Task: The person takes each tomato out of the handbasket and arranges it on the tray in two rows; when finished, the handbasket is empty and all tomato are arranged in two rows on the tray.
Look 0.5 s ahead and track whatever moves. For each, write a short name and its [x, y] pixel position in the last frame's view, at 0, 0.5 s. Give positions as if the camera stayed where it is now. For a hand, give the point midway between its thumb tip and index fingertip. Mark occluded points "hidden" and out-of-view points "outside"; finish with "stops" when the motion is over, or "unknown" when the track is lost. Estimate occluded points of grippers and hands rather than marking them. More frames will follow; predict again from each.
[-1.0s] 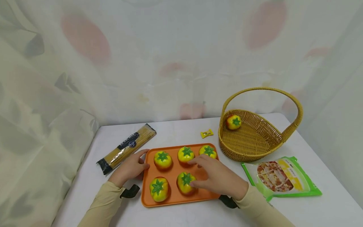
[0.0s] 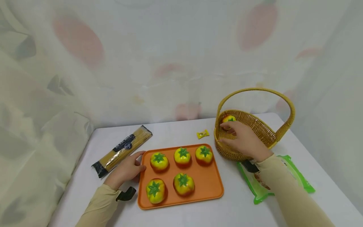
right hand: [217, 134] [228, 121]

